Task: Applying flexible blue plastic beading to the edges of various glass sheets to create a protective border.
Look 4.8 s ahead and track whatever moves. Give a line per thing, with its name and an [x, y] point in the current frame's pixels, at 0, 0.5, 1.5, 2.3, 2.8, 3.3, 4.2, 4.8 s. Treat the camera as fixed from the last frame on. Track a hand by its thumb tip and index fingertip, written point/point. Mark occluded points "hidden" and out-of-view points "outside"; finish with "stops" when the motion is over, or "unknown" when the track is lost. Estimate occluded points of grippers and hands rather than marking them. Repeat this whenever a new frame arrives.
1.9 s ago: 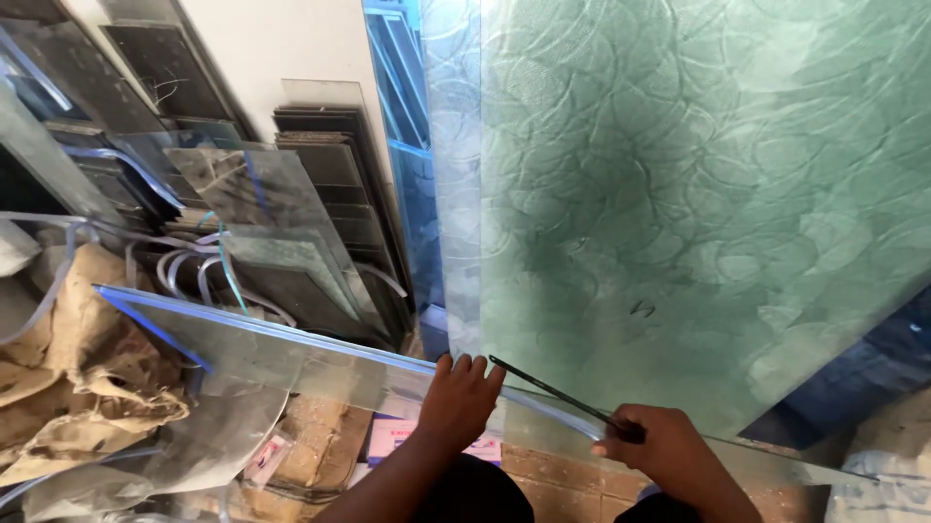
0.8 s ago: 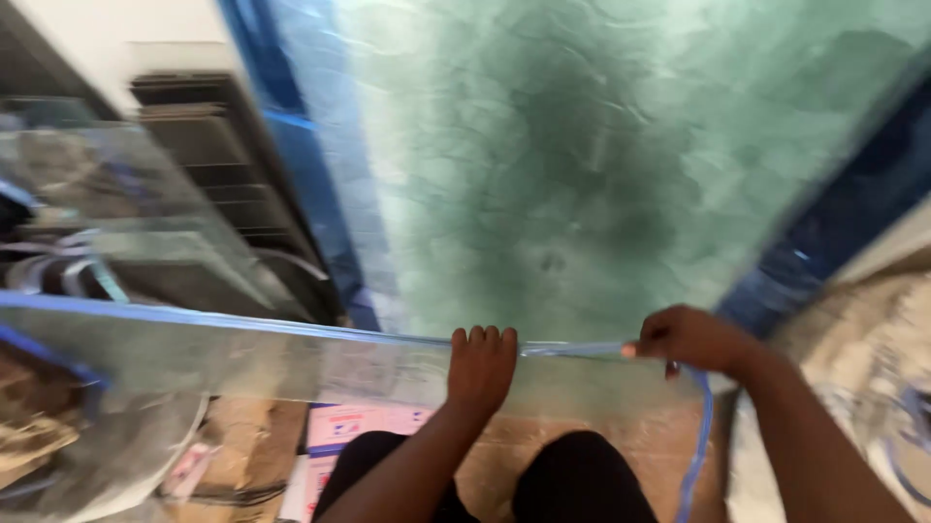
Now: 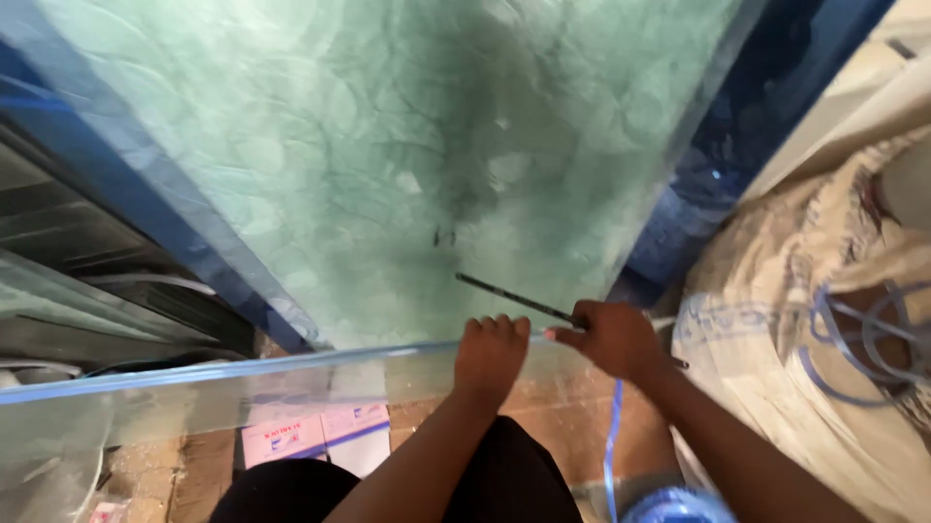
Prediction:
clear patterned glass sheet: [327, 395] [363, 383] [423, 393] [439, 379] [438, 382] [441, 380] [452, 378] [452, 376]
black hacksaw blade: [572, 320] [693, 306] [722, 310] [679, 375] [663, 332] [672, 463] [663, 437] [711, 360]
blue plastic beading strip: [538, 337] [610, 326] [674, 337] [678, 333] [676, 335] stops
left hand: [512, 338]/[512, 332] [556, 334]/[558, 319] [639, 344]/[640, 334] [640, 341]/[642, 333] [645, 345]/[649, 334] [649, 334]/[645, 331] [650, 330]/[649, 325] [634, 342]/[637, 332]
right hand: [555, 334]/[590, 332] [692, 333]/[709, 341] [710, 331]/[709, 332] [686, 420]/[686, 365] [664, 358]/[665, 318] [674, 501]/[684, 453] [658, 476]/[671, 431] [697, 369]/[704, 356]

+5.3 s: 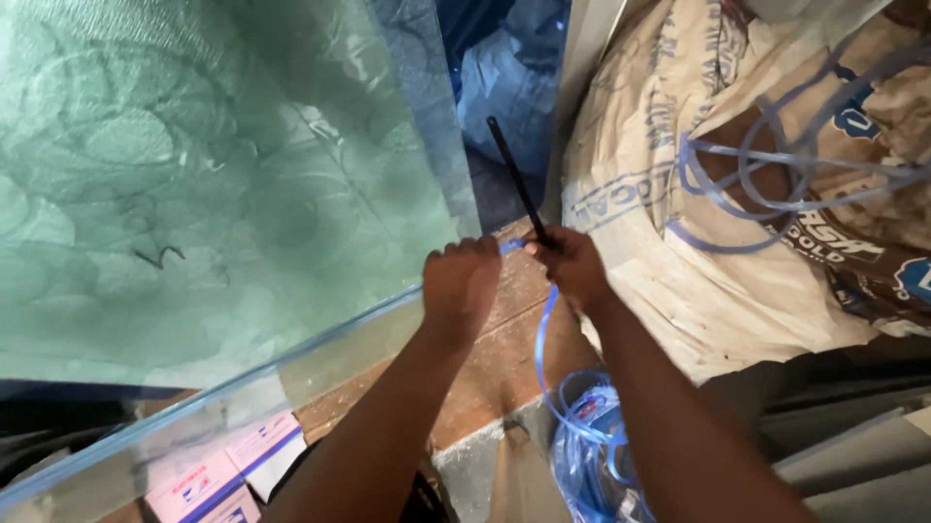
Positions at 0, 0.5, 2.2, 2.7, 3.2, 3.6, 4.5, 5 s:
clear patterned glass sheet: [269, 395] [250, 436] outside outside hidden hidden hidden hidden
black hacksaw blade: [538, 230] [518, 264] hidden hidden hidden hidden hidden hidden
blue plastic beading strip: [512, 245] [422, 296] outside outside hidden hidden hidden hidden
left hand: [475, 265]/[475, 265] [166, 460]/[136, 456] outside outside unknown
right hand: [524, 252]/[523, 249] [492, 291]/[499, 274] unknown

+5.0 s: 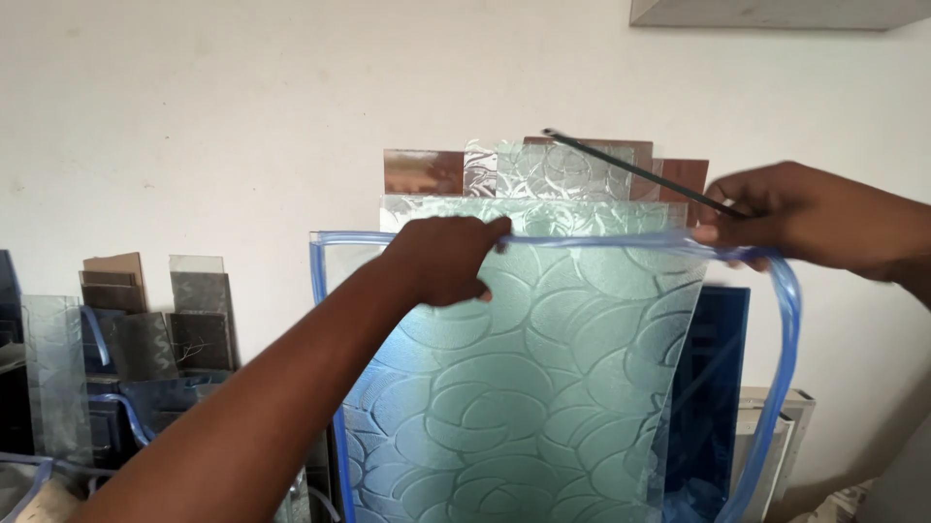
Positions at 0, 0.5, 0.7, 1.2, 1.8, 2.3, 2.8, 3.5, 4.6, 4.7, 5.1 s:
clear patterned glass sheet: [516, 385] [510, 397] [513, 399] [501, 397] [486, 370] [476, 360] [475, 356] [477, 364] [474, 353] stops
black hacksaw blade: [684, 192] [651, 222] [651, 213] [756, 214] [823, 183] [768, 298] [729, 290] [735, 280] [729, 299] [734, 329] [832, 341]
blue plastic beading strip: [582, 241] [599, 249] [610, 248] [658, 252] [722, 238] [710, 237] [716, 234] [697, 241] [692, 231] [696, 235] [685, 222]
left hand: [492, 302]/[487, 234] [575, 313]/[537, 247] [596, 312]/[562, 255] [637, 315]/[583, 276] [708, 260]/[691, 238] [690, 234]/[669, 241] [693, 231]/[670, 236] [679, 231]/[670, 237] [680, 220]/[666, 230] [680, 215]/[665, 225] [669, 257]/[650, 225]
right hand: [695, 232]/[722, 244] [649, 257]/[698, 245] [653, 256]/[697, 244] [728, 259]/[764, 270] [778, 206]/[769, 233] [753, 297]/[764, 253] [728, 326]/[732, 252] [721, 267]/[705, 220] [709, 287]/[701, 234] [713, 324]/[711, 257] [794, 326]/[822, 279]

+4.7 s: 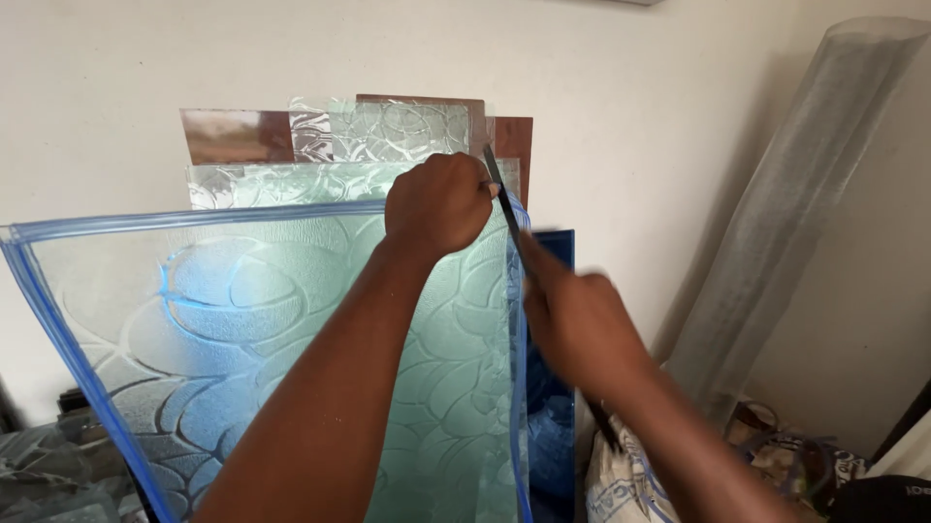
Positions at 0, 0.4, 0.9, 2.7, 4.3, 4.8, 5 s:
clear patterned glass sheet: [291, 363] [300, 363] [291, 365] outside outside outside outside
black hacksaw blade: [545, 291] [616, 290] [552, 198] [442, 521] hidden outside outside
blue plastic beading strip: [509, 206] [499, 194] [512, 202] [184, 462] outside outside outside
left hand: [493, 188]/[482, 199] [489, 229]/[470, 200] [476, 234]/[470, 222] outside outside outside outside
right hand: [528, 289]/[521, 226] [589, 281]/[605, 237] [532, 203]/[525, 216] outside/[443, 507] unknown

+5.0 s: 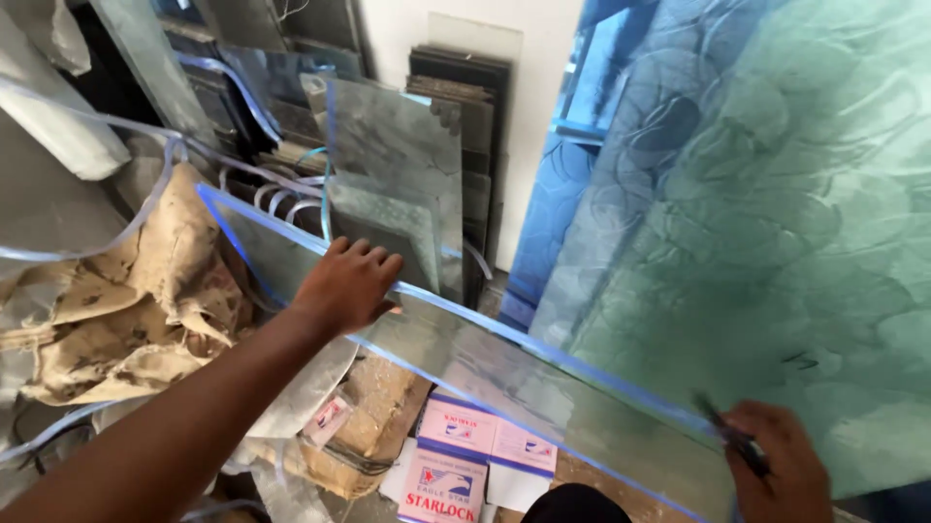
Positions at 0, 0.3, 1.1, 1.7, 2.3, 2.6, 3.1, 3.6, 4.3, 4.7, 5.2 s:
clear patterned glass sheet: [502, 381] [500, 387] [518, 387] [512, 379] [544, 387] [543, 388] [577, 386] [594, 400] [620, 404] [651, 419] [657, 418]
black hacksaw blade: [742, 446] [752, 471] [680, 440] [679, 442] [765, 455] [776, 462] [856, 493] outside outside outside outside
blue plastic beading strip: [531, 344] [537, 367] [576, 387] [632, 420] [678, 422] [695, 427] [809, 456] [809, 467] [895, 513] outside outside
left hand: [394, 308]/[392, 269] [422, 327]/[427, 289] [507, 370]/[506, 334] [591, 413]/[608, 380] [646, 406]/[650, 397] [660, 408]/[664, 407] [712, 421]/[719, 414] [749, 439]/[763, 429] [779, 451]/[782, 451] [834, 482]/[846, 477] [878, 511]/[887, 501]
right hand: [730, 448]/[723, 415] [703, 462]/[711, 449] [651, 444]/[682, 439] [652, 459]/[688, 464] [707, 433]/[736, 438] [708, 427]/[752, 449] [899, 492]/[902, 497] [847, 493]/[892, 509] outside outside outside

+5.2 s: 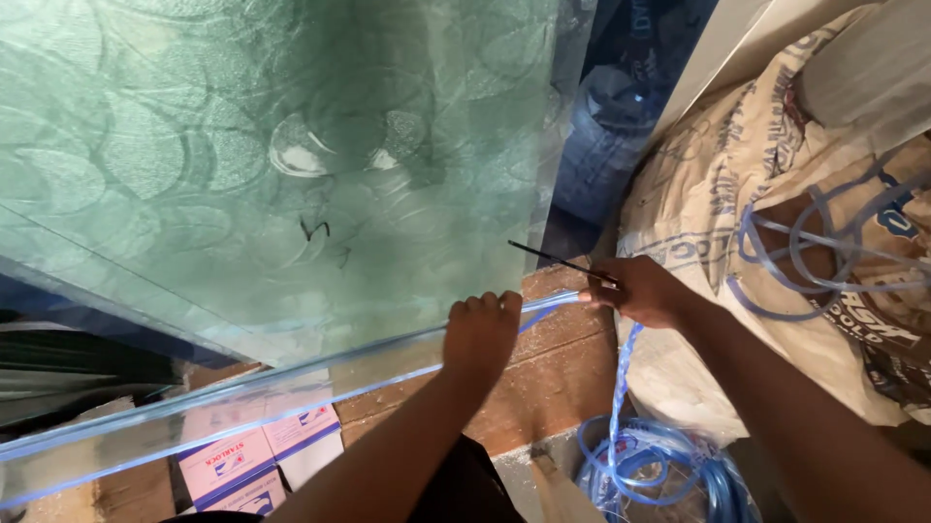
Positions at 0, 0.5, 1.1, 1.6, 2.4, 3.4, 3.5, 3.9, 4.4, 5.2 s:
clear patterned glass sheet: [291, 392] [299, 410] [311, 390] [311, 390] [312, 391] [311, 389] [312, 386] [316, 385] stops
black hacksaw blade: [596, 276] [589, 284] [613, 365] [586, 333] [584, 369] [584, 375] [576, 348] [554, 350] [566, 346] [538, 392]
blue plastic beading strip: [550, 302] [558, 317] [572, 301] [556, 301] [567, 307] [572, 311] [572, 308] [569, 311] [571, 305] [556, 321]
left hand: [496, 317]/[495, 305] [525, 320]/[529, 307] [542, 309]/[548, 300] [543, 317]/[531, 293] [534, 310]/[538, 302] [543, 311]/[545, 302] [540, 312]/[546, 303] [541, 308]/[546, 303] [541, 303]/[547, 300] [540, 301]/[540, 298]
right hand: [583, 300]/[599, 299] [569, 310]/[596, 301] [607, 354]/[596, 321] [586, 348]/[589, 302] [588, 405]/[583, 347] [591, 397]/[591, 340] [575, 366]/[572, 313] [547, 378]/[560, 329] [563, 357]/[574, 308] [528, 420]/[548, 360]

